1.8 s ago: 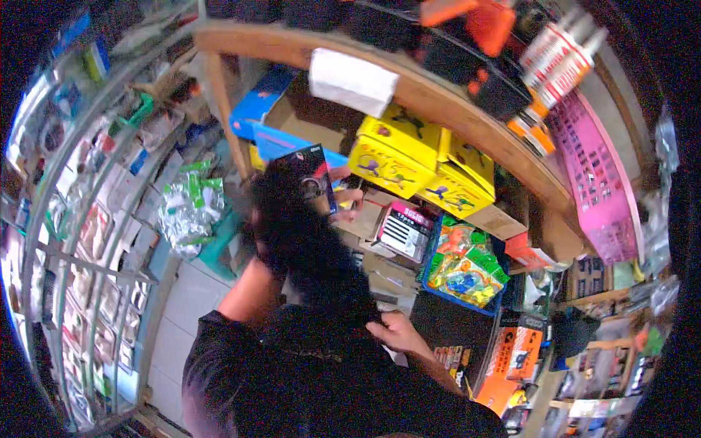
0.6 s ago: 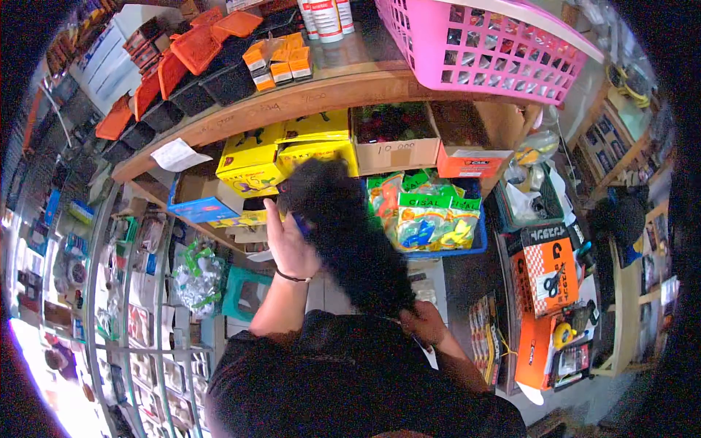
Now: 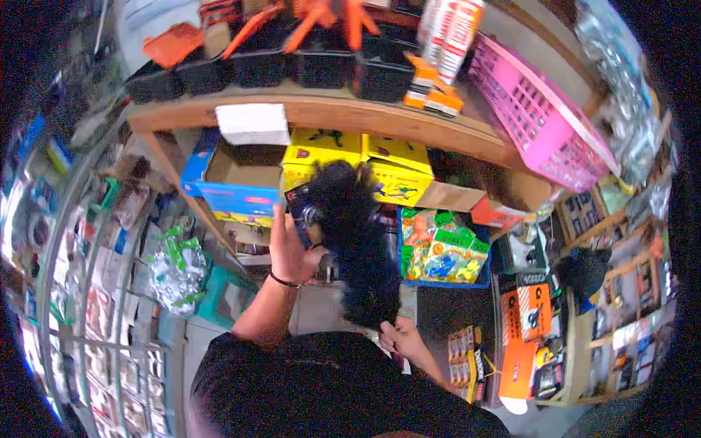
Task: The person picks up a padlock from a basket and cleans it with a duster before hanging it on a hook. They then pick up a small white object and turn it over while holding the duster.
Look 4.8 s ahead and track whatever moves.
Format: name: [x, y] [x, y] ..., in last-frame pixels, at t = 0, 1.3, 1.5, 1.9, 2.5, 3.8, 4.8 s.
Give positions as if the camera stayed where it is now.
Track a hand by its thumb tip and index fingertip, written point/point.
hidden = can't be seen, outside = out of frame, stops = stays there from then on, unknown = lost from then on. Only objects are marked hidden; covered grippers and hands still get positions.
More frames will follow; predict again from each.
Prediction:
black feather duster with pink handle: [361, 250] [377, 285] [374, 289] [342, 281] [308, 240] [311, 252] [280, 264]
brass padlock on dark card: [303, 212] [340, 251] [323, 245] [285, 231] [228, 210] [238, 226] [227, 219]
left hand: [280, 207]/[317, 193] [331, 228]/[353, 219] [336, 240]/[350, 230] [290, 216]/[330, 200] [207, 186]/[250, 168] [221, 205]/[256, 185] [199, 214]/[226, 190]
right hand: [379, 328]/[381, 339] [414, 342]/[422, 351] [412, 347]/[418, 353] [381, 340]/[388, 347] [324, 320]/[329, 332] [336, 331]/[343, 344] [326, 325]/[339, 334]

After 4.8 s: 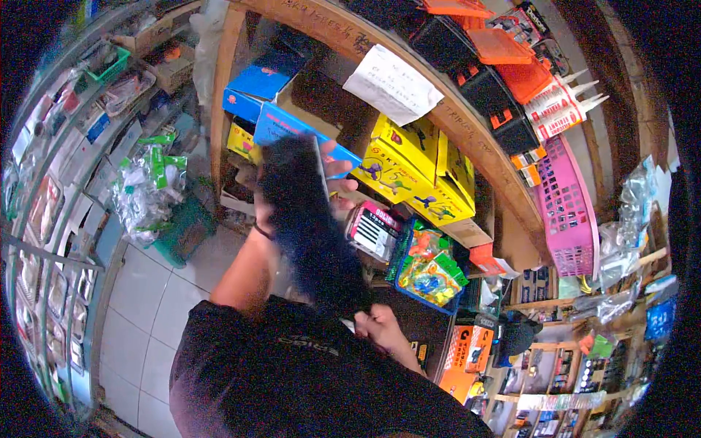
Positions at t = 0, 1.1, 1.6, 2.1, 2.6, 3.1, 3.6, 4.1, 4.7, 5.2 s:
black feather duster with pink handle: [314, 235] [336, 222] [339, 221] [336, 220] [336, 223] [341, 223] [332, 224] [311, 230] [337, 221] [328, 228]
brass padlock on dark card: [313, 170] [287, 183] [289, 184] [290, 187] [289, 191] [297, 191] [289, 190] [320, 173] [296, 190] [308, 178]
left hand: [274, 145]/[327, 136] [262, 146]/[320, 134] [275, 149]/[325, 137] [270, 151]/[323, 138] [269, 156]/[322, 141] [278, 155]/[326, 141] [278, 153]/[325, 144] [290, 155]/[343, 155] [274, 154]/[328, 144] [285, 152]/[335, 143]

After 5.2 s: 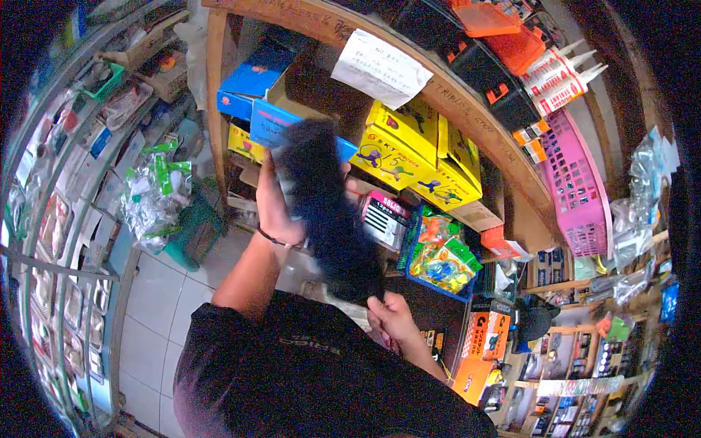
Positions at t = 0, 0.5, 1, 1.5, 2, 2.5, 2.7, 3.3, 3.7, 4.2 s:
black feather duster with pink handle: [329, 219] [316, 216] [341, 238] [328, 234] [310, 211] [453, 151] [446, 139] [450, 157] stops
brass padlock on dark card: [301, 170] [331, 178] [357, 187] [368, 174] [334, 193] [302, 212] [310, 241] [502, 214] [656, 261] hidden
left hand: [276, 146]/[325, 132] [272, 150]/[327, 138] [318, 166]/[359, 153] [324, 154]/[373, 141] [302, 120]/[336, 125] [295, 183]/[308, 184] [313, 209]/[311, 217] [505, 217]/[502, 205] [665, 242]/[665, 232] unknown
right hand: [364, 304]/[366, 319] [363, 299]/[369, 316] [397, 302]/[398, 313] [395, 296]/[396, 308] [363, 303]/[365, 316] [448, 174]/[452, 159] [438, 161]/[454, 138] [541, 288]/[565, 256] unknown

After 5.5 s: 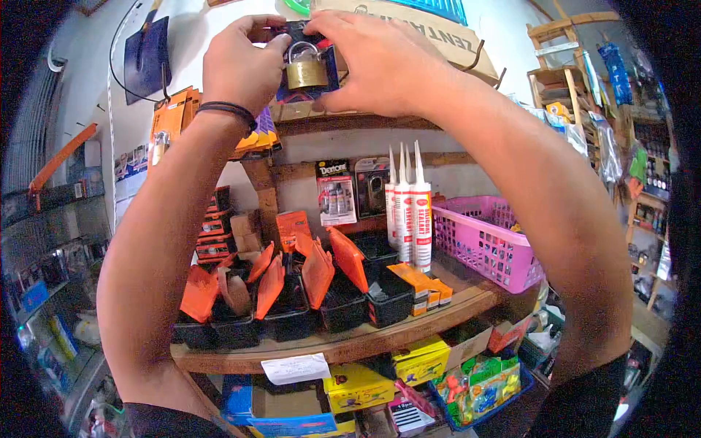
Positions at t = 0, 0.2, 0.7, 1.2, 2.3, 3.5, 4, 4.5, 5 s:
brass padlock on dark card: [306, 64] [301, 56] [296, 59] [285, 114] [287, 118] stops
left hand: [287, 35]/[279, 24] [284, 30]/[277, 21] [283, 31]/[280, 31] [262, 95]/[265, 84] [259, 133]/[252, 107] [245, 179]/[240, 159] [245, 181]/[235, 158] [246, 182]/[237, 156] [244, 187]/[238, 163]
right hand: [325, 92]/[320, 30] [324, 83]/[329, 33] [326, 89]/[337, 49] [309, 137]/[286, 87] [305, 141]/[292, 109] [254, 183]/[258, 178] [258, 177]/[264, 171] [258, 170]/[263, 167] [269, 163]/[273, 160]

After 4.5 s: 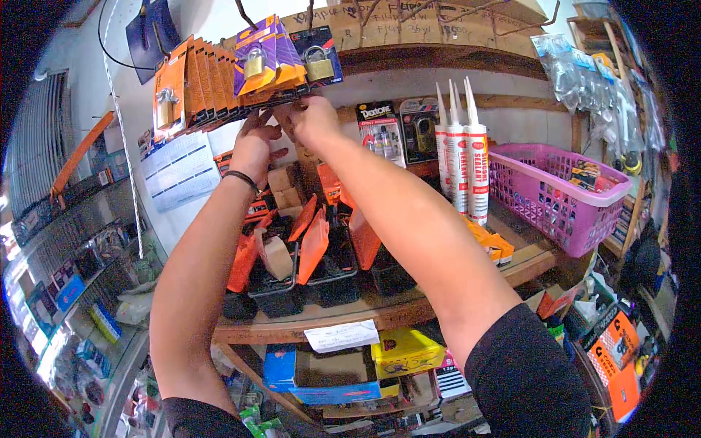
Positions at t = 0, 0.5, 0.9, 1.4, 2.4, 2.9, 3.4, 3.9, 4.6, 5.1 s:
left hand: [276, 131]/[263, 105] [274, 136]/[265, 112] [263, 138]/[266, 119] [417, 169]/[419, 149] [583, 393]/[610, 355] [603, 247]/[605, 239] [579, 165]/[569, 167] [556, 179]/[547, 180] [545, 188]/[533, 192] [549, 191]/[538, 194]
right hand: [289, 117]/[295, 112] [301, 107]/[306, 104] [308, 104]/[308, 104] [438, 144]/[442, 152] [604, 340]/[609, 321] [630, 197]/[628, 185] [586, 171]/[579, 166] [563, 160]/[557, 158] [551, 173]/[537, 163] [539, 173]/[527, 166]

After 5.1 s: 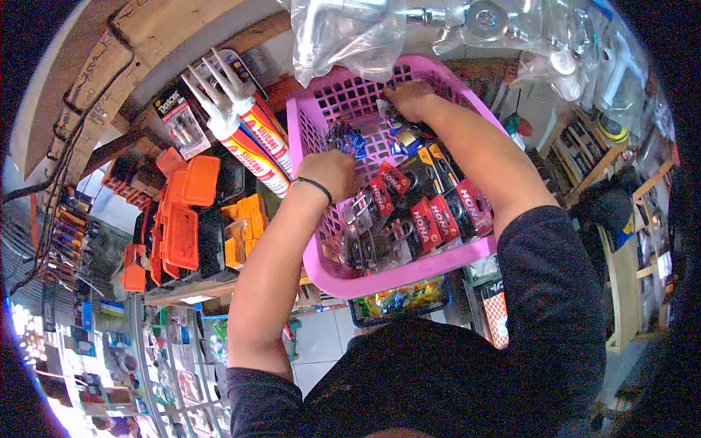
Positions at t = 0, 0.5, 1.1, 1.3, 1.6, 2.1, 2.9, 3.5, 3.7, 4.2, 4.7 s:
brass padlock in blue blister pack: [390, 109] [390, 108] [387, 115] [408, 135] hidden hidden [425, 219] stops
left hand: [355, 181]/[342, 177] [353, 183]/[344, 178] [344, 187]/[341, 179] [339, 186]/[340, 180] [338, 183]/[340, 177] [346, 179]/[342, 172] [364, 185]/[357, 185] [368, 177]/[354, 179] stops
right hand: [404, 106]/[387, 93] [396, 99]/[388, 94] [388, 102]/[371, 92] [406, 123]/[375, 106] [431, 215]/[392, 191] [435, 232]/[393, 203] [403, 200]/[384, 173] [413, 157]/[376, 118] [413, 148]/[386, 121] [412, 127]/[385, 118] [394, 103]/[387, 103]

